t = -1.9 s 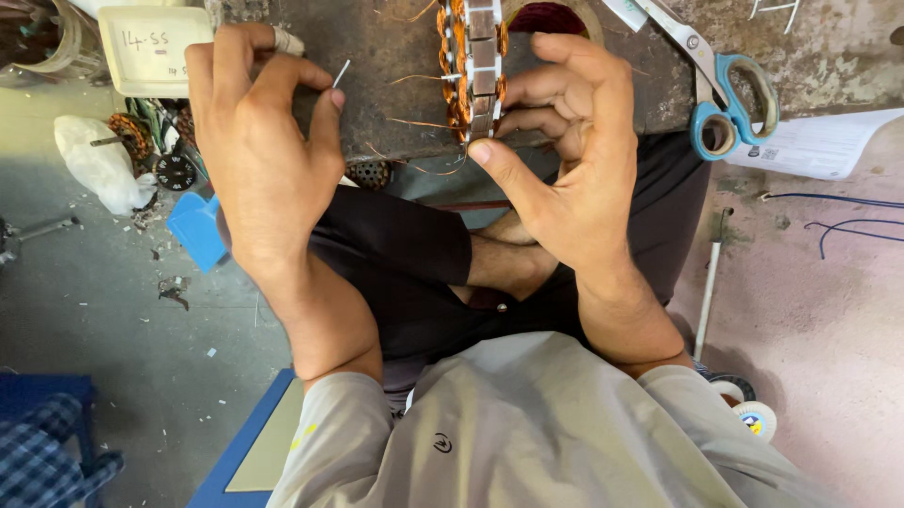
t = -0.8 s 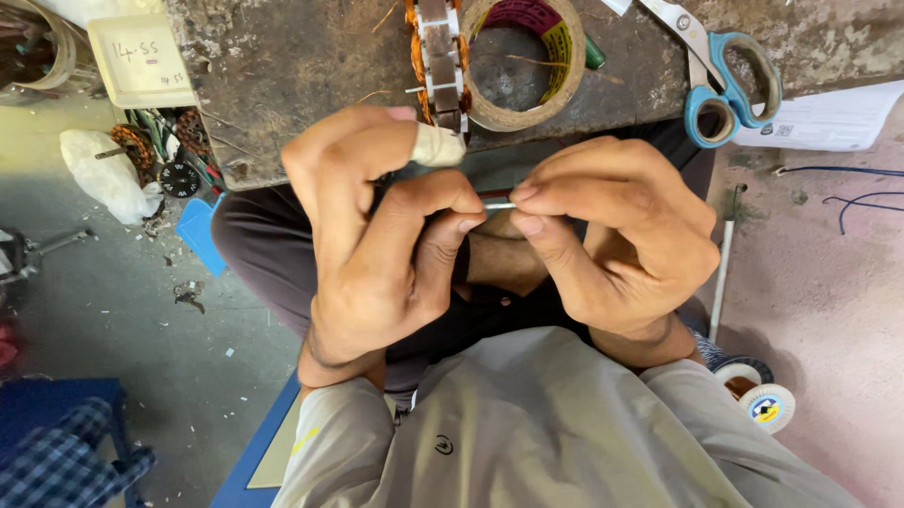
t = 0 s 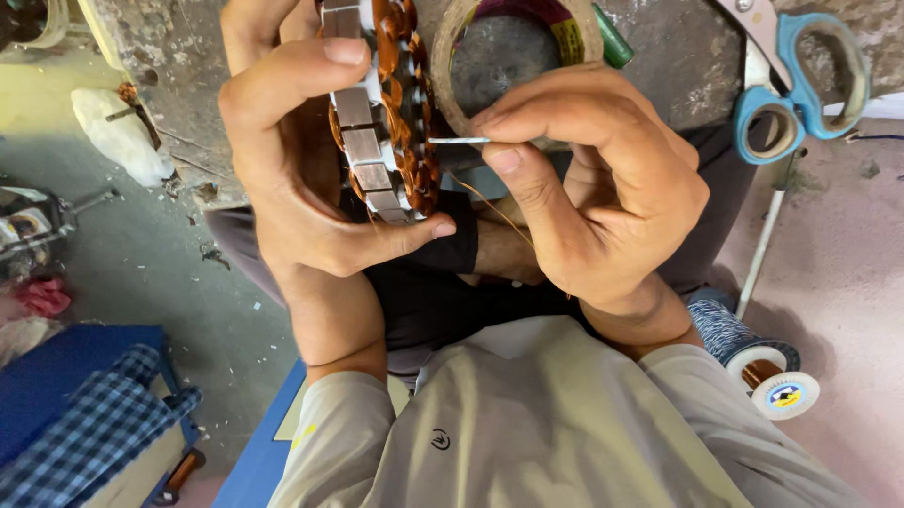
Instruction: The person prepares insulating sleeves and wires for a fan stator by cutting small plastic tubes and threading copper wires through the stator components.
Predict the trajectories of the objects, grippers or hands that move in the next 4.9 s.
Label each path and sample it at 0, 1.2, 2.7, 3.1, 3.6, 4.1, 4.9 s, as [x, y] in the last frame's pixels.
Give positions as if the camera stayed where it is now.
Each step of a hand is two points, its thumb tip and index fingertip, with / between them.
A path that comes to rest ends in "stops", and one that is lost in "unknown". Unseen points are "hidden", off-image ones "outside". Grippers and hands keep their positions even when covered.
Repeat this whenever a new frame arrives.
fan stator with copper windings: [379, 106] [372, 111] [340, 142] [342, 146] [355, 137] [359, 142] [366, 140]
white insulating sleeve: [459, 140] [432, 142] hidden hidden hidden hidden hidden
green-handled screwdriver: [610, 38] [610, 38] [509, 159] [498, 161] [490, 153] [495, 149] [516, 131]
thin copper lead wire: [494, 209] [474, 213] [437, 235] [434, 244] [445, 242] [457, 229] [474, 224]
left hand: [460, 218]/[335, 65] [451, 223]/[325, 70] [409, 217]/[275, 87] [408, 220]/[276, 85] [418, 214]/[287, 77] [425, 221]/[304, 87] [445, 224]/[332, 92]
right hand: [492, 139]/[512, 115] [484, 136]/[500, 130] [579, 220]/[581, 190] [569, 202]/[574, 174] [549, 176]/[563, 158] [552, 187]/[561, 156] [575, 166]/[579, 130]

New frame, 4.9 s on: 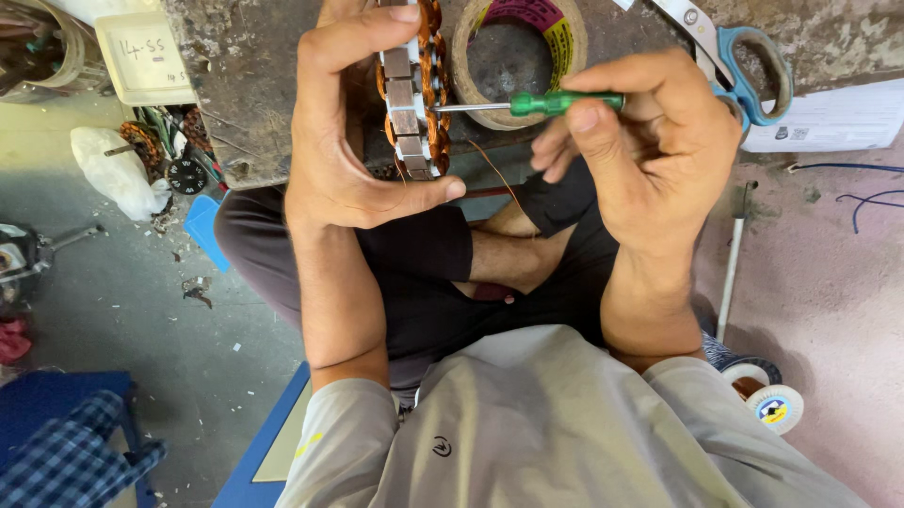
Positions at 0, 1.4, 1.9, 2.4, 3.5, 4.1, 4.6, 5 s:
fan stator with copper windings: [412, 87] [516, 97] [510, 103] [507, 105] [413, 105] [415, 98] [417, 96] [409, 87]
white insulating sleeve: hidden hidden hidden hidden hidden hidden [501, 111] [450, 109]
green-handled screwdriver: [528, 104] hidden hidden hidden [615, 43] stops
thin copper lead wire: [497, 172] hidden hidden hidden [538, 164] [525, 171] [508, 181] [467, 160]
left hand: [465, 186]/[394, 36] [477, 156]/[441, 60] [477, 157]/[444, 65] [478, 166]/[444, 67] [461, 177]/[402, 43] [458, 182]/[397, 44] [459, 186]/[393, 40] [459, 184]/[374, 39]
right hand: [586, 109]/[587, 88] [622, 72]/[637, 38] [605, 78]/[621, 42] [598, 90]/[618, 54] [659, 105]/[673, 62] [742, 484]/[730, 478] [531, 134]/[555, 120] [469, 128]/[487, 111]

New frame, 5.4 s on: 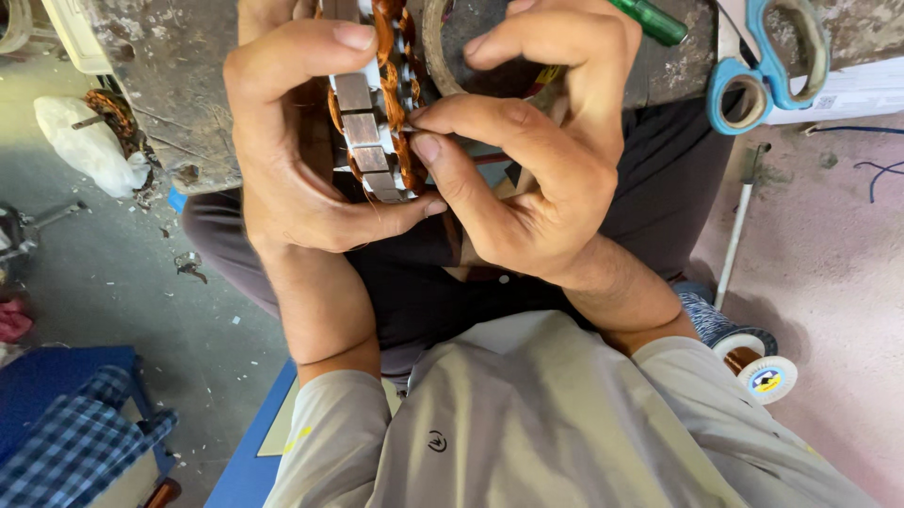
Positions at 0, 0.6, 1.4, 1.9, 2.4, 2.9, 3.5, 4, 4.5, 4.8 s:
fan stator with copper windings: [374, 106] [371, 116] [358, 123] [358, 123] [358, 123] [358, 123] [358, 123] [389, 119] stops
white insulating sleeve: [398, 128] [360, 139] [341, 170] [341, 170] [341, 170] [341, 170] [341, 170] [363, 134] stops
thin copper lead wire: [466, 169] [498, 162] [442, 206] [439, 210] [433, 206] [437, 171] [463, 128] [449, 124] [450, 130] [441, 127]
left hand: [441, 191]/[338, 48] [449, 197]/[358, 45] [435, 245]/[411, 230] [427, 233]/[396, 216] [412, 233]/[413, 230] [360, 188]/[332, 189] [398, 157]/[335, 133] [365, 144]/[344, 130] [373, 141]/[344, 131] [380, 140]/[350, 132]
right hand: [425, 140]/[442, 114] [447, 158]/[460, 122] [458, 199]/[475, 182] [464, 201]/[474, 180] [433, 225]/[449, 202] [448, 175]/[459, 158] [490, 118]/[504, 111] [481, 113]/[494, 111] [482, 120]/[497, 115] [462, 118]/[473, 107]

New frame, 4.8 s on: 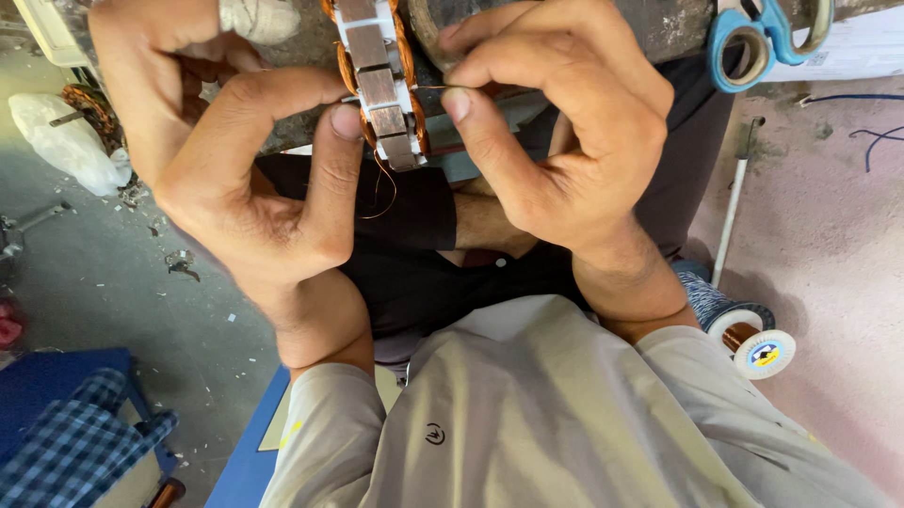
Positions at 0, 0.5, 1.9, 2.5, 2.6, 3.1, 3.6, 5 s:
fan stator with copper windings: [379, 78] [375, 81] [392, 67] [383, 59] [385, 59] [383, 70] stops
white insulating sleeve: [350, 99] [339, 113] [356, 84] [342, 67] [345, 68] [339, 83] stops
thin copper lead wire: [431, 87] hidden [320, 87] hidden hidden hidden hidden hidden
left hand: [366, 107]/[334, 99] [359, 126]/[327, 108] [300, 120]/[244, 114] [337, 73]/[320, 69] [340, 69]/[329, 64] [335, 66]/[330, 71] [342, 69]/[319, 82] [354, 70]/[317, 81]
right hand: [452, 78]/[464, 63] [451, 100]/[440, 82] [395, 163]/[466, 24] [399, 151]/[446, 57] [399, 151]/[446, 59] [401, 157]/[447, 63] [398, 157]/[444, 67] [396, 156]/[444, 83]

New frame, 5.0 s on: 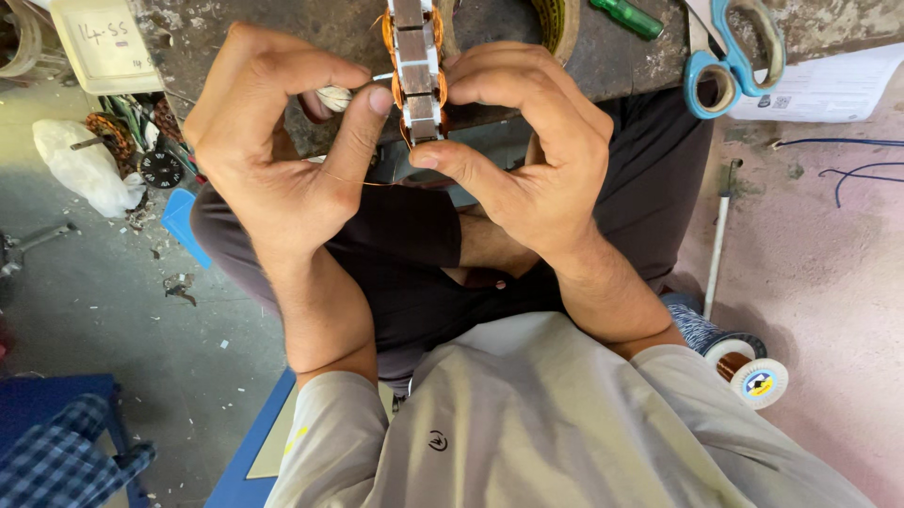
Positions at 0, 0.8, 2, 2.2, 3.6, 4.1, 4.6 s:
fan stator with copper windings: [415, 68] [423, 67] [435, 78] [409, 88] [405, 104] stops
white insulating sleeve: [383, 76] [384, 59] [406, 61] [372, 73] hidden hidden hidden
left hand: [385, 77]/[354, 83] [392, 150]/[353, 99] [316, 90]/[279, 122] [307, 144]/[254, 154] [413, 155]/[390, 151] [406, 151]/[387, 150] [388, 128]/[374, 132]
right hand: [416, 152]/[462, 89] [421, 134]/[462, 80] [448, 126]/[492, 70] [396, 163]/[405, 120] [424, 159]/[448, 133] [397, 159]/[426, 149] [451, 112]/[473, 108]

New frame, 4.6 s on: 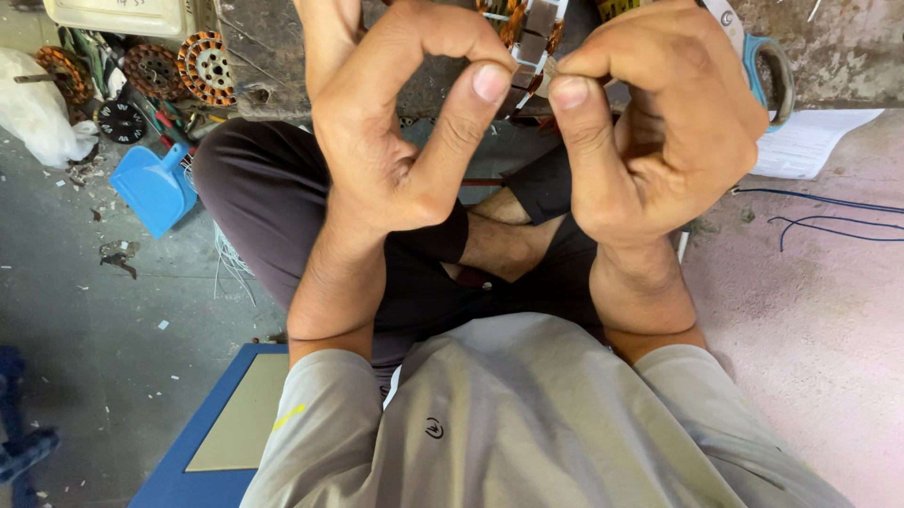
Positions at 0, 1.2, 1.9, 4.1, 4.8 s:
fan stator with copper windings: [520, 45] [529, 42] [527, 33] outside [564, 9]
left hand: [500, 64]/[484, 66] [508, 58]/[485, 27] [528, 111]/[542, 13] [519, 107]/outside [542, 83]/[505, 5]
right hand: [557, 61]/[577, 61] [552, 74]/[568, 49] [691, 75]/[697, 87] unknown

